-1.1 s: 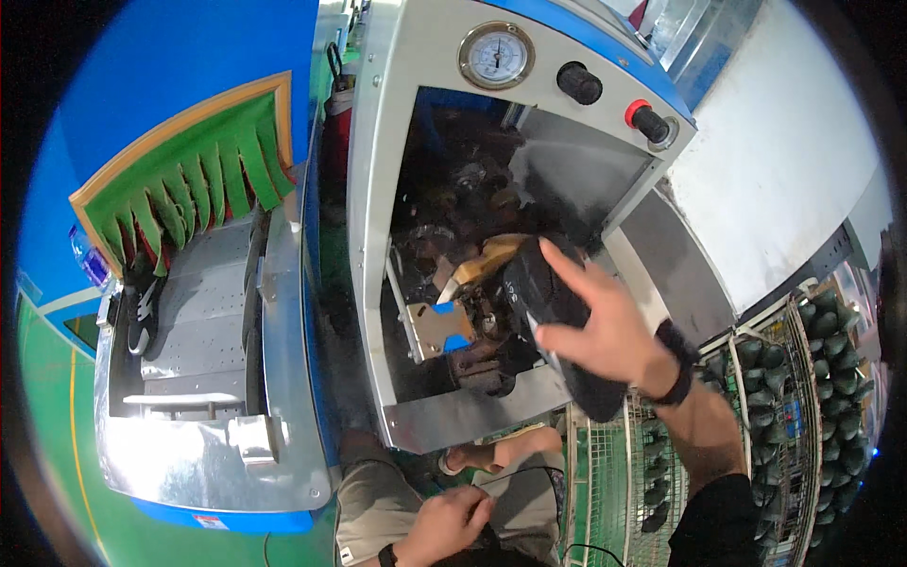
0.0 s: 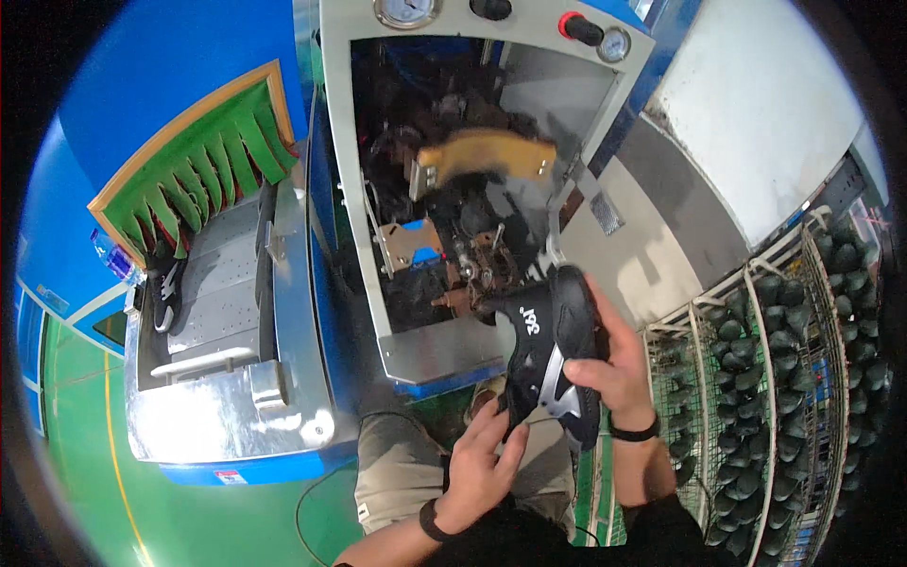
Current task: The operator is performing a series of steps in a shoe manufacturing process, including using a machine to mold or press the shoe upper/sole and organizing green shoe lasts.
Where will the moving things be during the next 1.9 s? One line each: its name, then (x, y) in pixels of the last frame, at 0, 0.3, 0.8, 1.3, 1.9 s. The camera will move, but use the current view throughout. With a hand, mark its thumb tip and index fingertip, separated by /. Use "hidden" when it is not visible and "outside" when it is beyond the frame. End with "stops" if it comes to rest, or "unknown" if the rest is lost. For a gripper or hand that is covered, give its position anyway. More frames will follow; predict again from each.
black sneaker with white logo: (556, 354) (566, 238) (519, 229) (526, 217) (492, 449)
left hand: (523, 429)/(516, 419) (534, 321)/(541, 313) (497, 338)/(513, 324) (527, 416)/(527, 413) (485, 454)/(471, 466)
right hand: (575, 366)/(582, 278) (562, 230)/(561, 160) (497, 205)/(505, 142) (531, 266)/(535, 183) (533, 267)/(495, 255)

